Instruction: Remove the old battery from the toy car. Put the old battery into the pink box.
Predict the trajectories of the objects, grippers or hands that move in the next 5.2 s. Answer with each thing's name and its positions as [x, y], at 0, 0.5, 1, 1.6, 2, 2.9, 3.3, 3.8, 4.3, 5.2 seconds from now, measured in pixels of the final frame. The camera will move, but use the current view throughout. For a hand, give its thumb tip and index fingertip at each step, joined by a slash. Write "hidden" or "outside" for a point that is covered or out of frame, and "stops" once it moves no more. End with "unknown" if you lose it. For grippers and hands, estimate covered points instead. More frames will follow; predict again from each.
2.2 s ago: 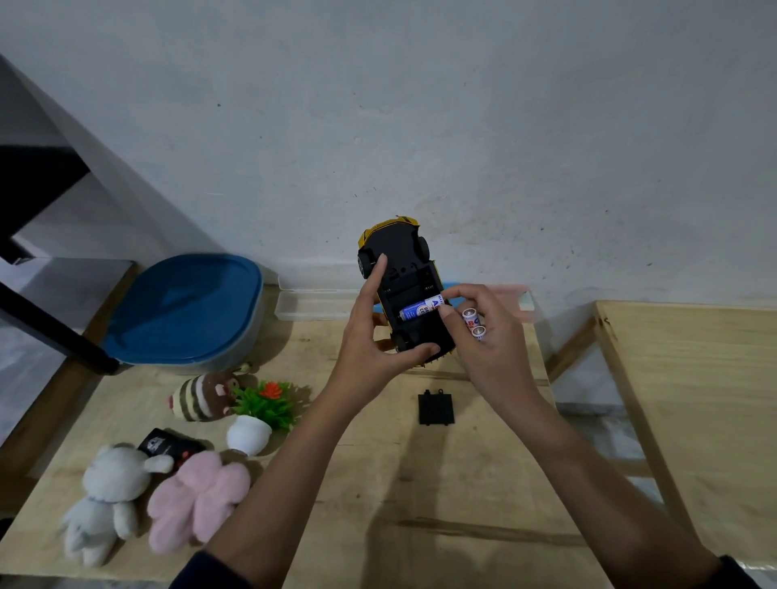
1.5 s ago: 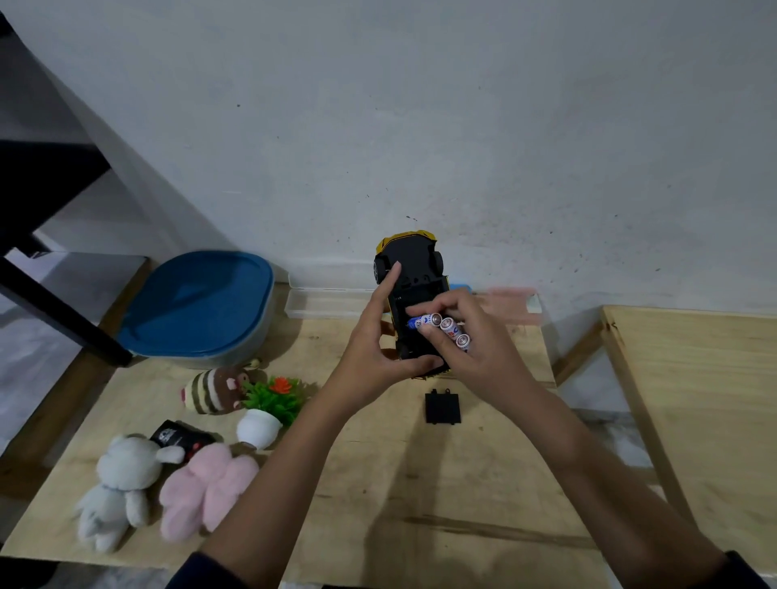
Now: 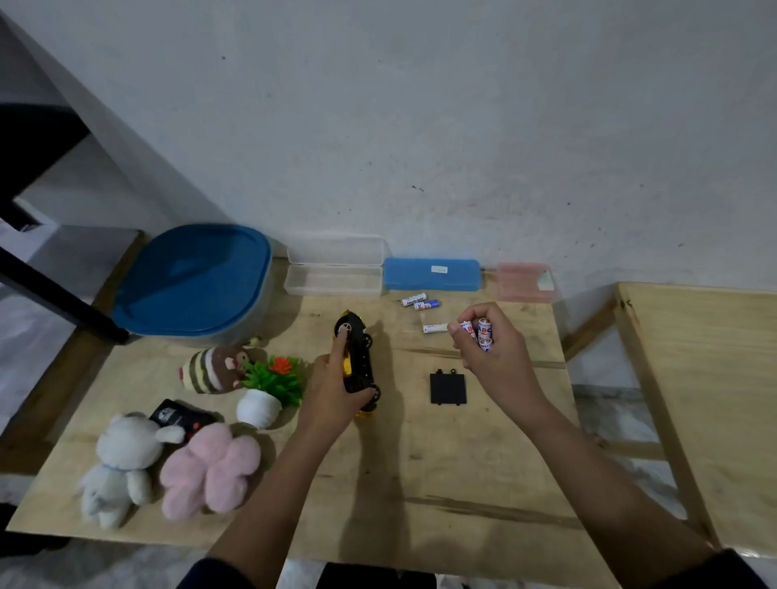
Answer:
yellow toy car: [356, 362] [372, 356] [385, 360] [386, 360] [389, 353] stops
bunch of blue and white batteries: [478, 332] [478, 350] [500, 354] [532, 347] [550, 317] [540, 301] [540, 300] [546, 301] [518, 285] [515, 280]
left hand: [374, 389]/[342, 324] [395, 387]/[365, 336] [407, 377]/[386, 341] [413, 368]/[373, 333] [474, 285]/[470, 264] [512, 291]/[518, 268] [514, 289]/[519, 265] [518, 275]/[521, 262] [512, 251]/[520, 254] [513, 265]/[517, 260]
right hand: [449, 323]/[458, 325] [450, 344]/[458, 346] [472, 346]/[480, 349] [504, 341]/[512, 344] [528, 305]/[527, 310] [523, 295]/[531, 294] [523, 289]/[524, 291] [527, 291]/[532, 289] [499, 282]/[509, 283] [546, 270]/[553, 263]

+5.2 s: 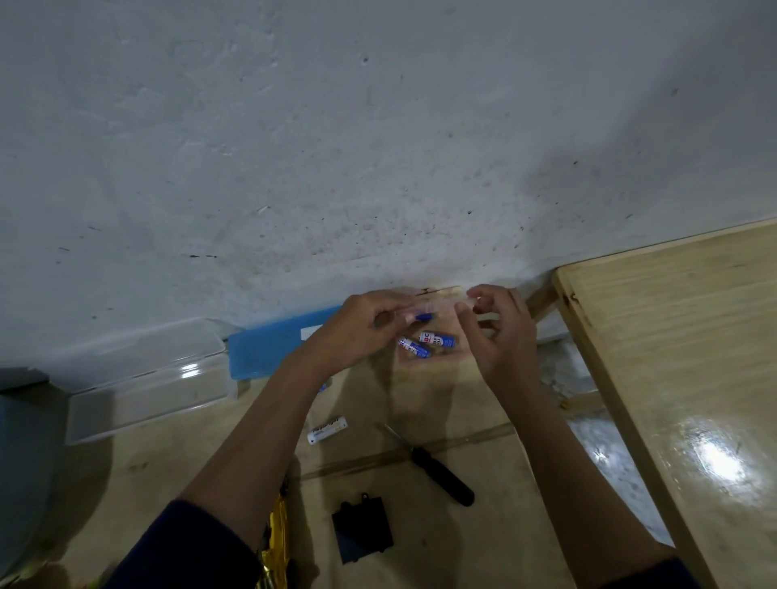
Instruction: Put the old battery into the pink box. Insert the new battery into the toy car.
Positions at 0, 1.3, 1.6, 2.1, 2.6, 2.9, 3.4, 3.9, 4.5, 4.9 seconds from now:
yellow toy car: [274, 540] [274, 540] [274, 540] [247, 534] [234, 532] [239, 535] [275, 571] outside outside [62, 580]
pink plastic box: [433, 327] [431, 312] stops
blue and white battery: [308, 393] [308, 393] [309, 396] [309, 401] [288, 414] [265, 465] [300, 521] outside outside [68, 539]
left hand: [413, 315]/[418, 297] [420, 344]/[430, 304] [329, 440]/[316, 391] [315, 556]/[227, 499] [259, 526]/[180, 472] [244, 560]/[158, 478] outside/[190, 482] outside/[87, 571] outside outside
right hand: [462, 306]/[468, 293] [467, 326]/[465, 307] [377, 362]/[363, 350] [319, 407]/[304, 392] [287, 427]/[282, 388] [253, 478]/[247, 437] [287, 517]/[287, 505] outside outside [107, 541]/[95, 525]

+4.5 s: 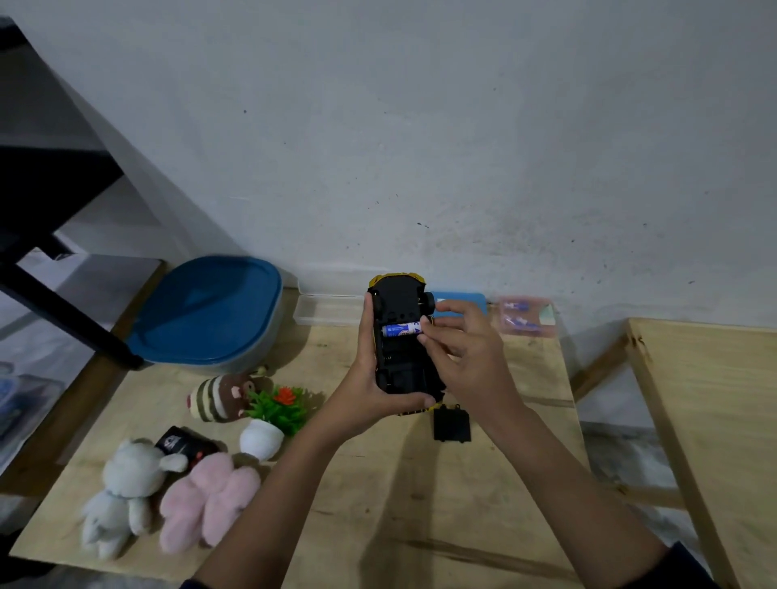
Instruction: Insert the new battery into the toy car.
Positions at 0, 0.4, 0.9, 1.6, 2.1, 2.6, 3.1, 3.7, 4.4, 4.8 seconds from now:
yellow toy car: [404, 341] [364, 325] [359, 316] [376, 324] [384, 315] [372, 301] [367, 308] [340, 314] [358, 294] [361, 283]
blue and white battery: [402, 329] [357, 308] [353, 293] [367, 300] [373, 289] [358, 276] [352, 283] [332, 289] [346, 270] [348, 259]
white battery: [440, 367] [440, 367] [440, 367] [386, 294] [378, 307] [360, 290] [356, 299] [334, 301] [349, 283] [352, 273]
white battery: hidden hidden hidden hidden hidden hidden hidden [420, 331] [367, 274] [367, 276]
left hand: [426, 399]/[373, 291] [380, 368]/[332, 278] [367, 348]/[336, 270] [382, 352]/[352, 276] [386, 345]/[360, 264] [373, 330]/[347, 250] [364, 337]/[344, 261] [342, 338]/[321, 268] [363, 319]/[329, 252] [365, 311]/[328, 237]
right hand: [424, 331]/[417, 319] [376, 313]/[370, 308] [403, 322]/[397, 310] [379, 295]/[383, 284] [373, 307]/[373, 300] [357, 283]/[355, 274] [354, 295]/[351, 294] [429, 338]/[416, 324] [370, 273]/[373, 257] [369, 278]/[382, 268]

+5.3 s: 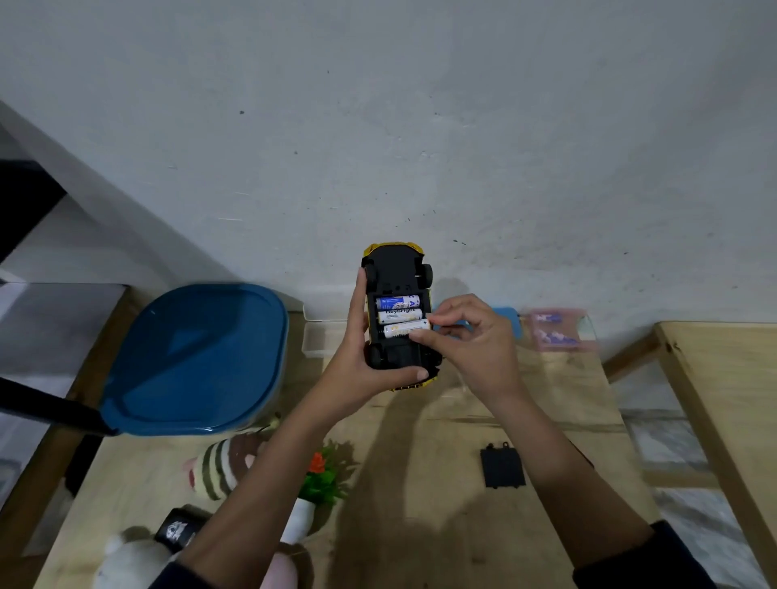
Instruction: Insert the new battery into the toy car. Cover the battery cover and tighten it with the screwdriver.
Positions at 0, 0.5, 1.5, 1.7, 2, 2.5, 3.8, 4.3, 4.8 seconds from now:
yellow toy car: [399, 315] [413, 322] [425, 319] [424, 325] [425, 327] [473, 355] [441, 433] [556, 423] [584, 421]
blue and white battery: [397, 302] [409, 309] [424, 308] [424, 314] [424, 316] [472, 342] [438, 417] [493, 411] [566, 402]
white battery: [399, 316] [411, 324] [423, 323] [423, 328] [424, 330] [473, 357] [443, 433] [497, 428] [570, 421]
white battery: [407, 328] [416, 338] [422, 339] [422, 343] [424, 345] [472, 371] [445, 448] [558, 442] [585, 439]
black battery cover: [503, 466] [503, 466] [503, 466] [503, 466] [503, 466] [503, 466] [518, 438] [577, 414] [622, 402]
left hand: [420, 372]/[371, 268] [431, 384]/[379, 273] [437, 387]/[399, 268] [437, 390]/[398, 275] [442, 389]/[395, 277] [488, 416]/[450, 303] [469, 495]/[408, 385] [581, 491]/[521, 358] [624, 483]/[538, 348]
right hand: [413, 337]/[429, 319] [435, 320]/[421, 296] [437, 341]/[430, 310] [434, 345]/[429, 315] [438, 344]/[429, 323] [482, 365]/[476, 342] [533, 429]/[543, 428] [596, 386]/[622, 396] [648, 379]/[667, 380]

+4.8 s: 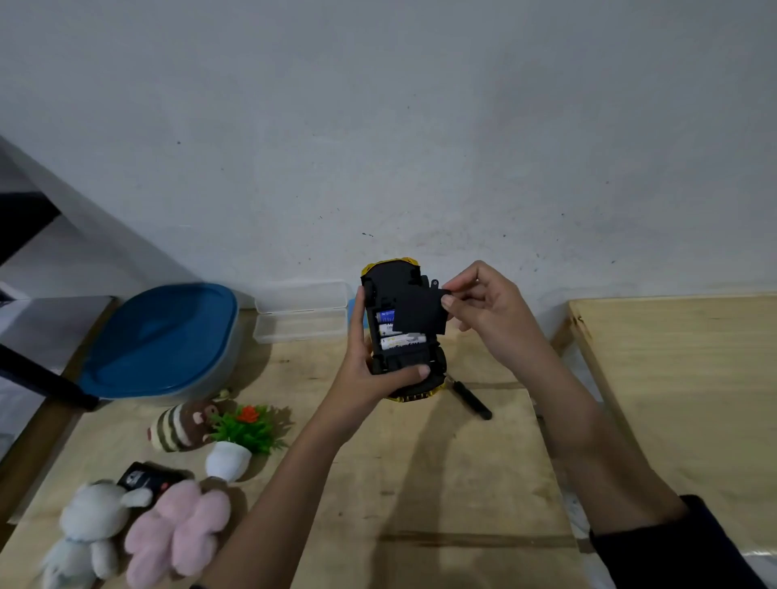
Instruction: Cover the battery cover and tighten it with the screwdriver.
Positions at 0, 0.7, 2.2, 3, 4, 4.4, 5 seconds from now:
yellow toy car: [402, 329] [392, 327] [403, 335] [380, 346] [356, 355] [383, 335] [371, 341]
black battery cover: [420, 310] [419, 305] [399, 336] [378, 347] [356, 353] [382, 333] [369, 340]
black-handled screwdriver: [469, 397] [469, 397] [469, 397] [469, 397] [457, 302] [446, 294] [427, 305]
left hand: [428, 368]/[371, 282] [409, 339]/[362, 283] [430, 366]/[369, 285] [376, 343]/[347, 300] [356, 350]/[326, 307] [382, 332]/[351, 281] [370, 337]/[336, 287]
right hand: [441, 295]/[447, 291] [441, 291]/[444, 287] [420, 320]/[419, 311] [439, 332]/[433, 320] [453, 294]/[455, 293] [446, 278]/[447, 283] [429, 287]/[431, 292]

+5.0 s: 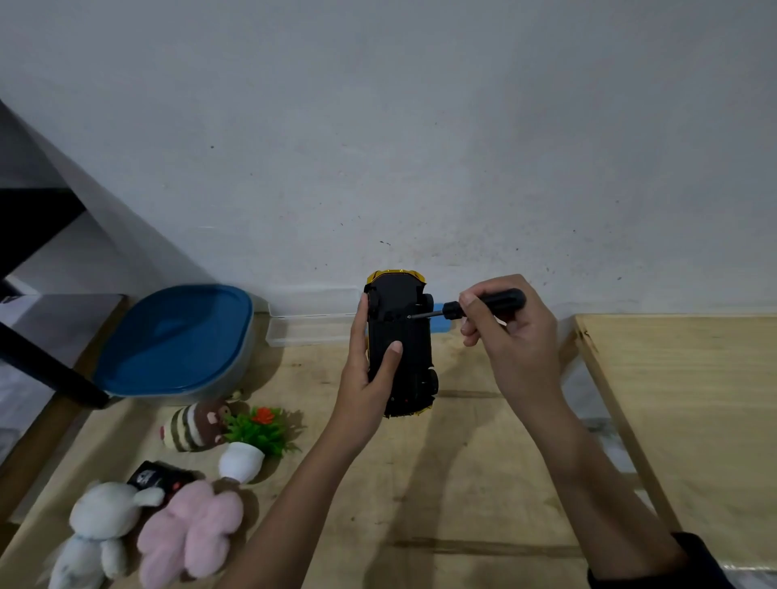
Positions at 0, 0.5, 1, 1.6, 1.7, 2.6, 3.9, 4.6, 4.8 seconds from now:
yellow toy car: [401, 342] [408, 338] [414, 337] [419, 333] [421, 332] [399, 319] [384, 316] [406, 318] [409, 321]
black battery cover: [401, 341] [408, 337] [413, 336] [418, 333] [420, 333] [399, 320] [384, 316] [405, 319] [408, 322]
black-handled screwdriver: [471, 306] [477, 300] [480, 301] [496, 296] [499, 296] [464, 294] [454, 299] [478, 299] [482, 300]
left hand: [400, 339]/[368, 289] [407, 335]/[376, 286] [418, 338]/[393, 285] [421, 332]/[400, 281] [422, 331]/[403, 280] [401, 318]/[379, 268] [385, 318]/[362, 265] [402, 320]/[383, 265] [406, 320]/[388, 266]
right hand: [465, 291]/[467, 295] [470, 288]/[473, 291] [467, 291]/[469, 294] [495, 280]/[491, 291] [500, 279]/[495, 293] [461, 298]/[469, 275] [446, 294]/[459, 287] [471, 280]/[486, 277] [474, 281]/[491, 284]

